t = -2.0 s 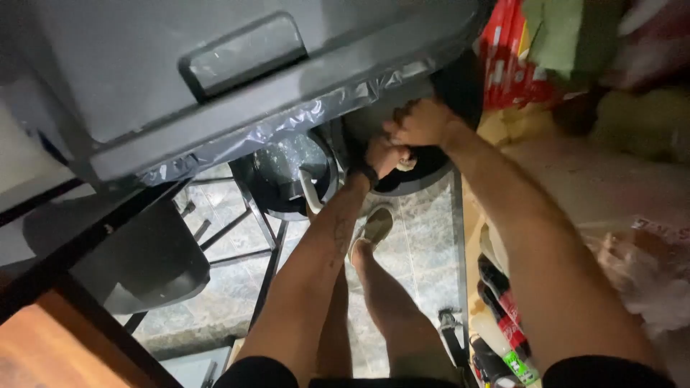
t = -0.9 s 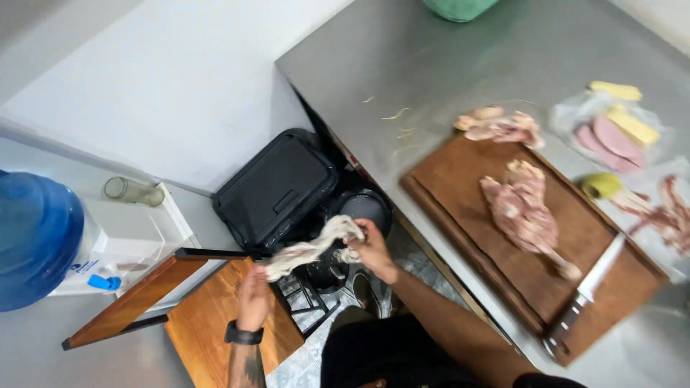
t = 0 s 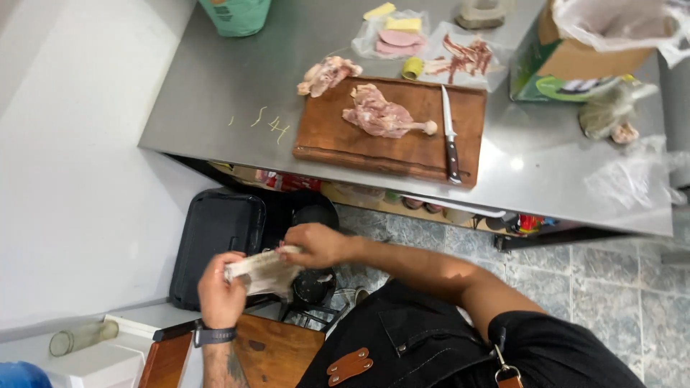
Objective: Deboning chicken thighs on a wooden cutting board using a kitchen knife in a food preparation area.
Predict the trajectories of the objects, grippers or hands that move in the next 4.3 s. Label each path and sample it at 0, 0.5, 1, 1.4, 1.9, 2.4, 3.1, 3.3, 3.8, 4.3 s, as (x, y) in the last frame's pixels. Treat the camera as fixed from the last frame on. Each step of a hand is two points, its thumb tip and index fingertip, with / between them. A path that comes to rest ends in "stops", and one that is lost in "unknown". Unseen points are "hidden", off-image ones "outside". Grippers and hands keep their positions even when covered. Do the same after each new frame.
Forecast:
beige knitted dishcloth: (264, 273) (305, 272) (318, 262) (337, 266) (328, 257) (354, 250) (448, 242) (500, 198) (526, 174) (549, 150)
left hand: (236, 281)/(242, 262) (263, 265)/(254, 249) (283, 275)/(292, 283) (326, 269)/(321, 248) (289, 282)/(303, 266) (301, 303)/(318, 279) (451, 225)/(441, 223) (509, 209)/(504, 207) (476, 193)/(478, 177) (422, 182)/(421, 181)
right hand: (282, 260)/(291, 257) (292, 239)/(289, 243) (301, 244)/(297, 250) (312, 257)/(305, 247) (328, 286)/(314, 266) (372, 294)/(367, 280) (466, 254)/(465, 250) (538, 219)/(536, 199) (522, 174)/(526, 162) (537, 162)/(555, 139)

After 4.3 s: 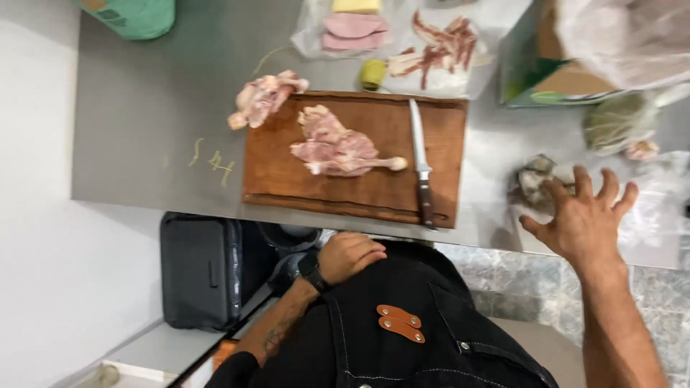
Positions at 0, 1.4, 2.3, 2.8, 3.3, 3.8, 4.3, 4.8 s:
dark-handled kitchen knife: (422, 167) (392, 184) (413, 180) (376, 172) (377, 179) (412, 175) (406, 199) (349, 201)
chicken leg bone: hidden (353, 185) (346, 188) (344, 186) (344, 187) (335, 185) (312, 165) (312, 182)
left hand: (381, 253)/(381, 249) (320, 179)/(316, 184) (319, 182)/(316, 189) (319, 183)/(315, 190) (318, 187)/(314, 192) (344, 197)/(350, 191) (324, 155)/(318, 132) (304, 173)/(305, 170)
right hand: (518, 214)/(542, 181) (423, 199)/(392, 182) (436, 194)/(402, 178) (418, 182)/(384, 171) (412, 190)/(381, 176) (436, 198)/(420, 177) (417, 229)/(413, 200) (367, 233)/(355, 208)

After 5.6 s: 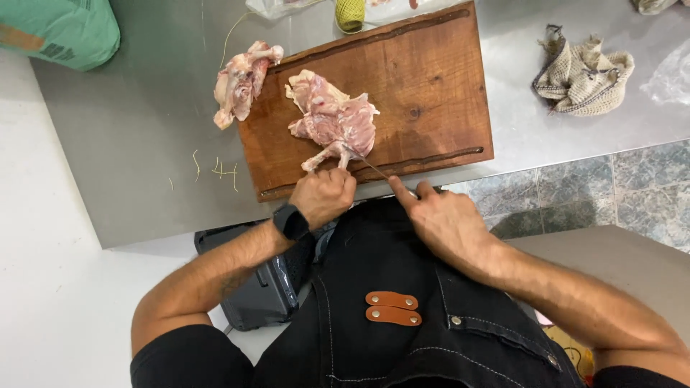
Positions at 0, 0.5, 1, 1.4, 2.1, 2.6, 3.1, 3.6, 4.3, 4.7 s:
dark-handled kitchen knife: (383, 176) (383, 174) (384, 173) (392, 175) (358, 163) (350, 168) (372, 184) (365, 173) (350, 171) (367, 187)
left hand: (342, 176)/(339, 178) (348, 175)/(343, 185) (348, 178)/(342, 182) (343, 172)/(333, 179) (324, 150)/(320, 153) (315, 144)/(313, 148) (316, 162)/(321, 149) (317, 150)/(305, 144) (316, 152)/(301, 146) (309, 156)/(301, 150)
right hand: (422, 206)/(395, 182) (414, 203)/(396, 183) (410, 200)/(391, 178) (414, 201)/(401, 178) (382, 206)/(368, 175) (371, 213)/(358, 179) (385, 222)/(378, 194) (390, 205)/(375, 180) (374, 207)/(357, 178) (392, 220)/(377, 194)

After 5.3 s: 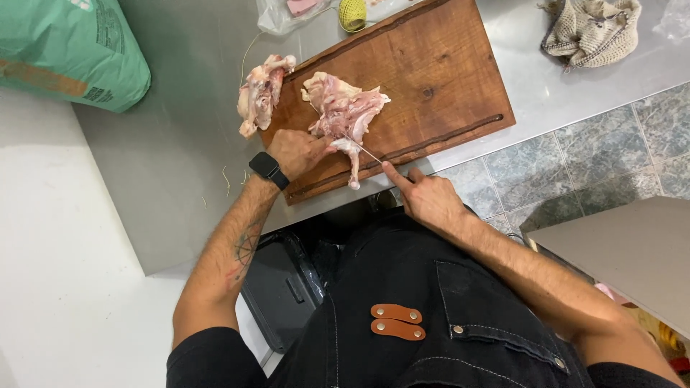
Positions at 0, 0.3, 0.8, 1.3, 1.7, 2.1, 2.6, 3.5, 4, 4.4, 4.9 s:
dark-handled kitchen knife: (378, 161) (386, 163) (392, 168) (388, 168) (377, 166) (390, 173) (438, 88) (453, 89) (460, 80) (447, 55) (529, 37)
raw chicken thigh meat: (345, 107) (345, 108) (342, 112) (345, 114) (348, 114) (348, 114) (348, 114) (348, 114) (348, 114) (354, 112) (364, 127)
chicken leg bone: (346, 148) (347, 148) (345, 153) (345, 157) (340, 162) (327, 165) (262, 170) (265, 90) (271, 86) stops
left hand: (332, 148)/(324, 146) (332, 147)/(325, 146) (331, 158)/(328, 149) (331, 159)/(326, 152) (326, 171)/(323, 160) (315, 177)/(309, 166) (256, 192)/(253, 185) (257, 96)/(252, 89) (283, 119)/(272, 111) (339, 122)/(329, 102) (353, 132)/(347, 110)
right hand: (405, 189)/(383, 164) (413, 188)/(390, 165) (423, 193)/(403, 172) (418, 191)/(396, 169) (406, 191)/(384, 168) (423, 190)/(400, 174) (457, 132)/(445, 84) (456, 125)/(463, 79) (467, 120)/(475, 73) (466, 90)/(465, 52) (544, 71)/(548, 28)

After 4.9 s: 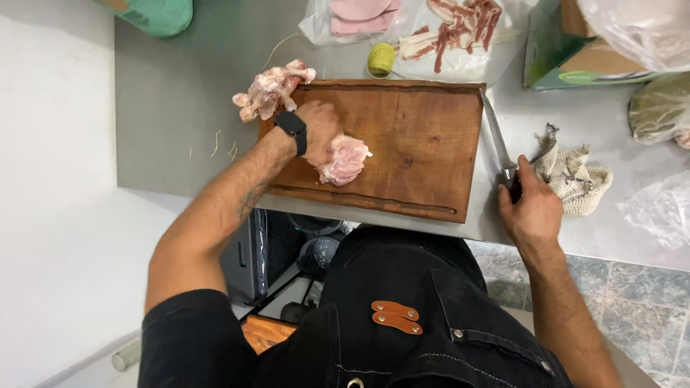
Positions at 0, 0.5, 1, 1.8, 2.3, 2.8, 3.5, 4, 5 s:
dark-handled kitchen knife: (503, 157) (509, 179) (503, 185) (498, 182) (463, 177) (446, 171) (411, 174) (409, 187) (410, 180)
raw chicken thigh meat: (343, 157) (342, 184) (377, 138) (396, 151) (365, 137) stops
left hand: (330, 159)/(334, 136) (324, 190)/(320, 180) (374, 124)/(360, 112) (385, 156)/(378, 141) (376, 147)/(372, 142) (394, 156)/(383, 150) (381, 164)/(374, 163) (384, 167)/(381, 165) (382, 166)/(382, 166)
right hand: (501, 190)/(520, 159) (500, 212)/(527, 184) (492, 215)/(519, 189) (485, 210)/(512, 186) (466, 197)/(466, 176) (452, 188)/(453, 167) (435, 204)/(421, 182) (435, 213)/(417, 192) (433, 208)/(414, 185)

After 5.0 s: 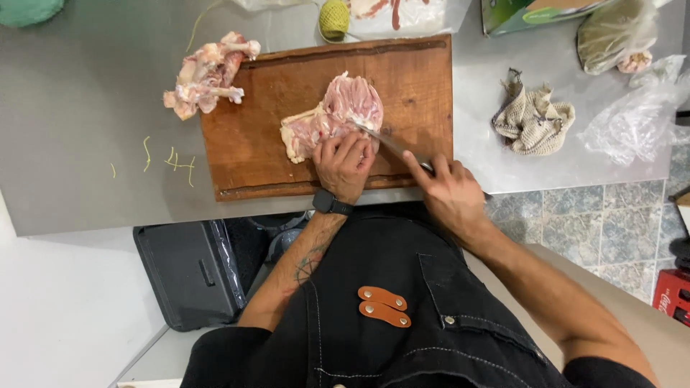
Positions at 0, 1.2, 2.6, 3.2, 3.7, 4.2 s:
dark-handled kitchen knife: (401, 151) (416, 134) (421, 155) (470, 150) (471, 152) (424, 157)
raw chicken thigh meat: (335, 116) (335, 114) (334, 121) (349, 120) (364, 58) (376, 104)
left hand: (365, 142)/(366, 142) (367, 143)/(368, 144) (361, 122)/(361, 116) (345, 116)/(348, 120) (363, 83)/(355, 86) (353, 160)/(351, 152)
right hand: (431, 175)/(408, 156) (431, 160)/(415, 136) (431, 180)/(424, 150) (471, 176)/(474, 141) (472, 177)/(476, 143) (433, 183)/(428, 152)

